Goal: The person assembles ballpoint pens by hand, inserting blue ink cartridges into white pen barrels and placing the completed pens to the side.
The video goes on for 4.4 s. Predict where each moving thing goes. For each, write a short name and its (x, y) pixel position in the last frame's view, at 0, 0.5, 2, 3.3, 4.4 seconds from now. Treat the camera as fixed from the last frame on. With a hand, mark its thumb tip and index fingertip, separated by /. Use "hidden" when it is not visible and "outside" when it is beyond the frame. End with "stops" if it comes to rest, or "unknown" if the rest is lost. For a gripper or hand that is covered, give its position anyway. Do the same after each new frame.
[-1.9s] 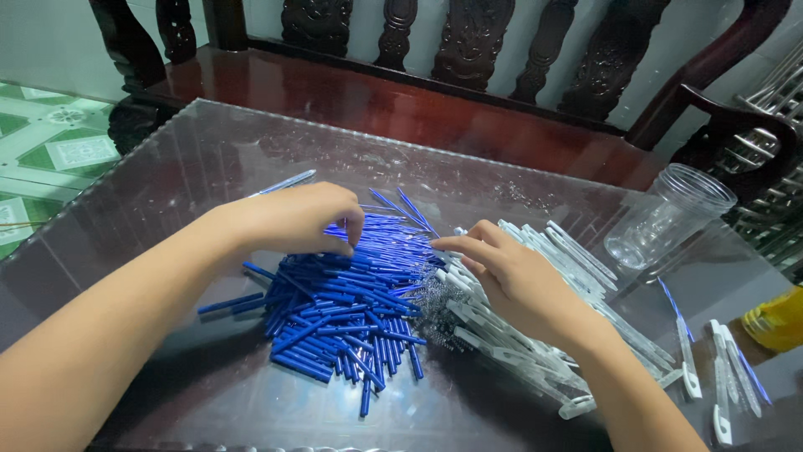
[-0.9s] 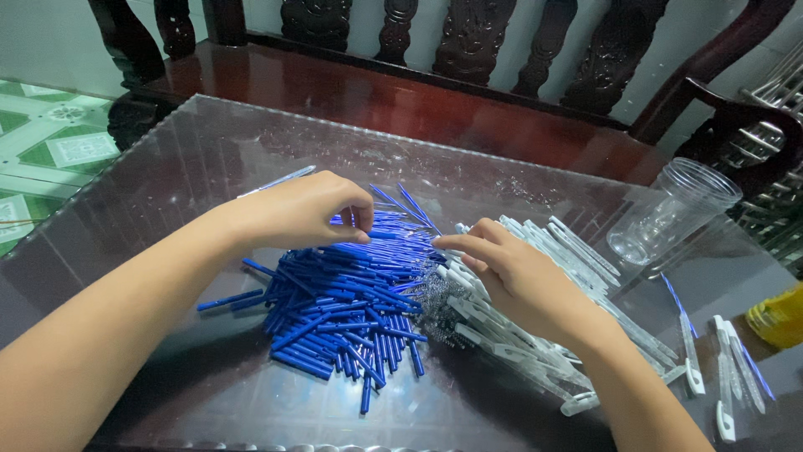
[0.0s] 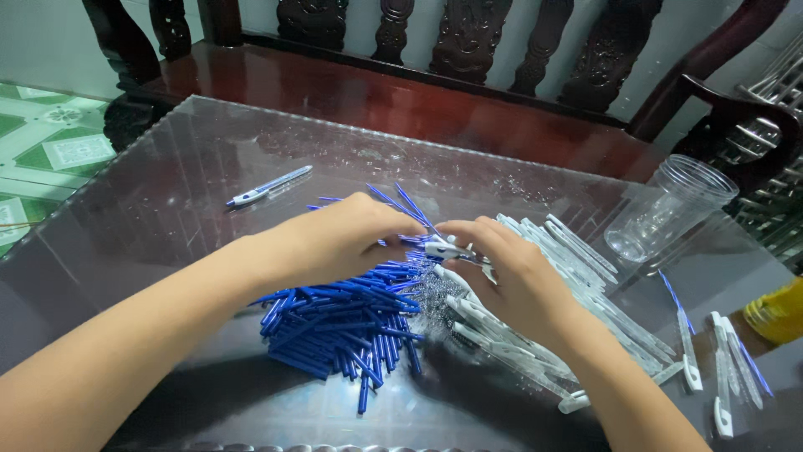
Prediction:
white pen barrel: (462, 255) (461, 260) (258, 186) stops
white pen barrel: hidden hidden (500, 227) (465, 257) (461, 259)
left hand: (409, 249)/(416, 243) (403, 242)/(390, 252) (414, 281)/(415, 272) (419, 267)/(421, 264) (425, 267)/(430, 265)
right hand: (450, 263)/(437, 229) (450, 264)/(440, 224) (500, 231)/(494, 212) (467, 269)/(453, 257) (461, 272)/(449, 266)

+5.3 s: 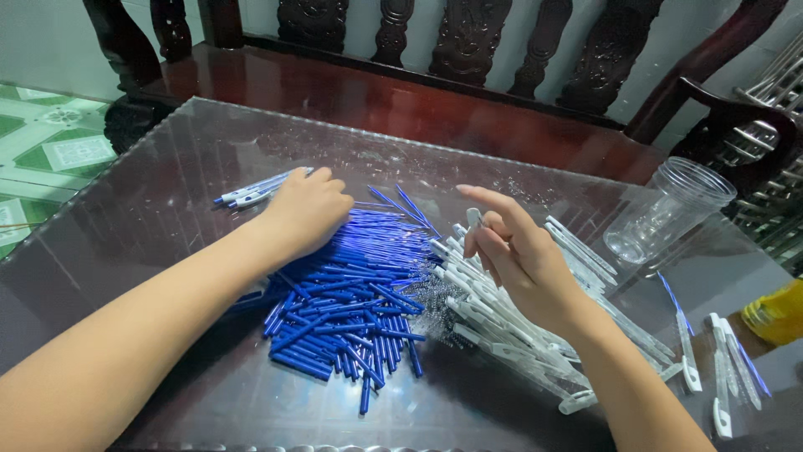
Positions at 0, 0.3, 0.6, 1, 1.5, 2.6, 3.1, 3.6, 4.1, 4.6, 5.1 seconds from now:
white pen barrel: (481, 236) (483, 236) (479, 238) (479, 238) (473, 239) (453, 261) (451, 263) (454, 260) (453, 259) (471, 251) (459, 249)
thin blue ink cartridge: hidden (361, 204) (349, 188) (414, 204) (414, 204) hidden hidden hidden hidden hidden hidden
blue plastic pen tube: hidden hidden hidden hidden hidden (375, 246) (382, 252) (382, 249) (387, 244) (425, 240) (425, 239)
left hand: (342, 211)/(341, 212) (328, 207)/(328, 212) (320, 176)/(321, 184) (349, 164)/(349, 181) (360, 167)/(354, 177) (358, 250)/(358, 243) (368, 255)/(371, 250) (366, 250)/(371, 245) (369, 242)/(377, 240) (402, 234)/(415, 235) (413, 239)/(403, 240)
right hand: (487, 234)/(465, 192) (477, 239)/(458, 200) (478, 240)/(462, 225) (473, 241)/(455, 226) (472, 238)/(451, 221) (451, 260)/(432, 251) (453, 262)/(433, 255) (457, 257)/(438, 251) (456, 256)/(437, 251) (459, 253)/(448, 234) (456, 248)/(449, 239)

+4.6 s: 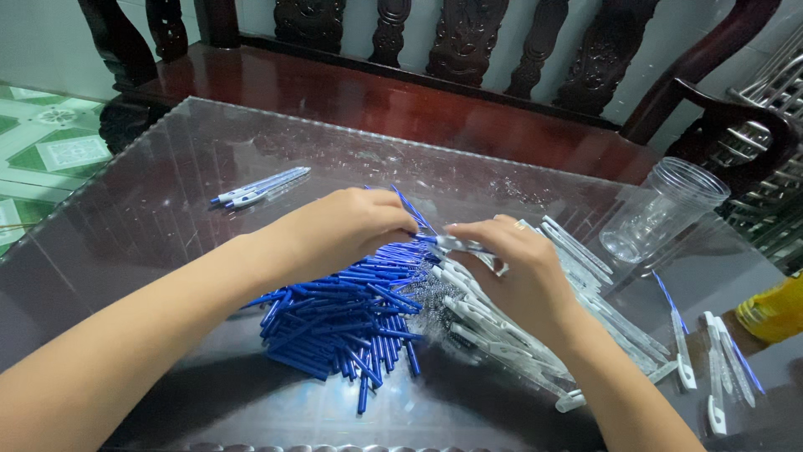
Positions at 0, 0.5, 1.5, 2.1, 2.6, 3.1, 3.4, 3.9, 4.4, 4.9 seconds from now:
white pen barrel: (470, 249) (460, 247) (350, 168) (255, 185) (248, 183) stops
white pen barrel: hidden hidden hidden (570, 243) (590, 239) (490, 233) (463, 244) (455, 246) (470, 222) (487, 222)
left hand: (400, 232)/(413, 234) (411, 237)/(401, 239) (293, 168)/(296, 167) (257, 182)/(220, 170) (410, 287)/(408, 287) (416, 258)/(412, 249) (414, 242)/(419, 236) (411, 227)/(430, 216) (342, 227)/(342, 225) (338, 183)/(333, 180)
right hand: (457, 251)/(446, 232) (455, 246)/(448, 238) (521, 231)/(520, 184) (594, 254)/(580, 250) (595, 243)/(592, 250) (501, 228)/(504, 258) (470, 233)/(481, 266) (465, 240)/(460, 262) (475, 237)/(463, 222) (488, 222)/(469, 203)

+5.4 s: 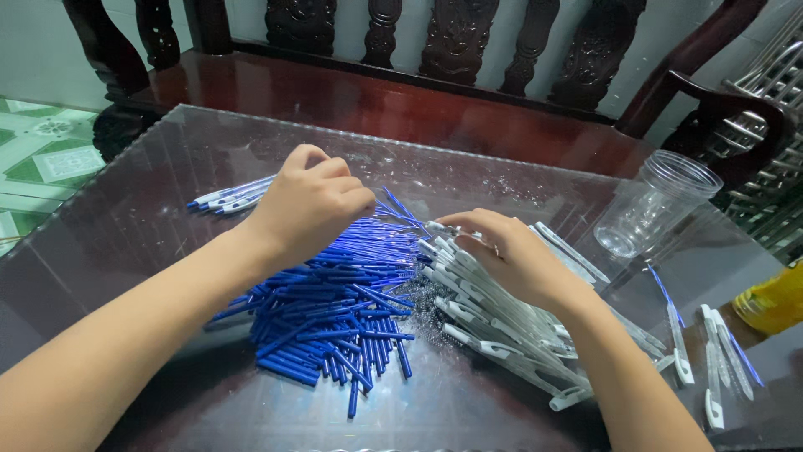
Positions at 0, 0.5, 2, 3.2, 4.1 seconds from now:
white pen barrel: (467, 235) (464, 234) (446, 254) (452, 243) (449, 246)
blue plastic pen tube: hidden hidden (311, 256) (372, 221) (408, 235)
left hand: (372, 202)/(357, 205) (366, 203)/(362, 211) (298, 258)/(291, 251) (358, 217)/(346, 217) (386, 244)/(388, 239)
right hand: (458, 236)/(436, 220) (462, 239)/(438, 224) (455, 254)/(417, 240) (460, 247)/(423, 225) (446, 249)/(428, 222)

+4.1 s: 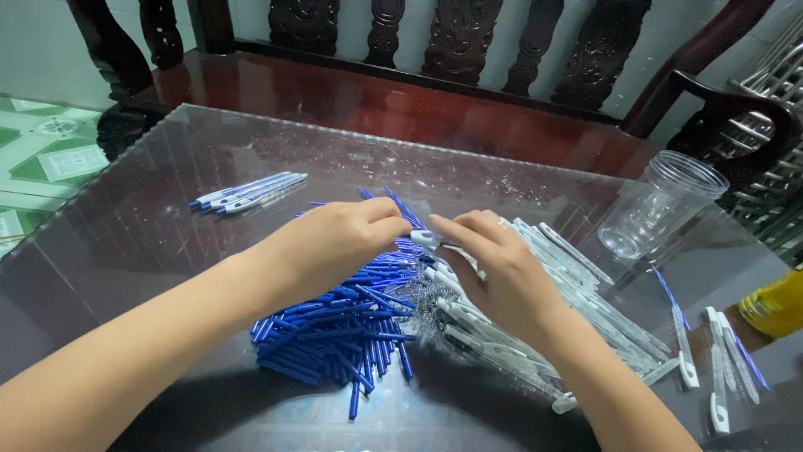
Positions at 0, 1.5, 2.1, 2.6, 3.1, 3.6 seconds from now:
white pen barrel: (449, 246) (385, 179) (235, 183) stops
white pen barrel: hidden hidden (573, 247) (552, 208) (480, 251) (475, 260)
left hand: (387, 244)/(388, 239) (323, 179)/(323, 186) (228, 193)/(196, 182) (420, 283)/(416, 272) (419, 291)/(410, 287) (412, 260)/(412, 261)
right hand: (447, 248)/(429, 222) (507, 209)/(504, 172) (589, 250)/(567, 246) (556, 222)/(552, 223) (482, 261)/(470, 256) (469, 267)/(458, 257)

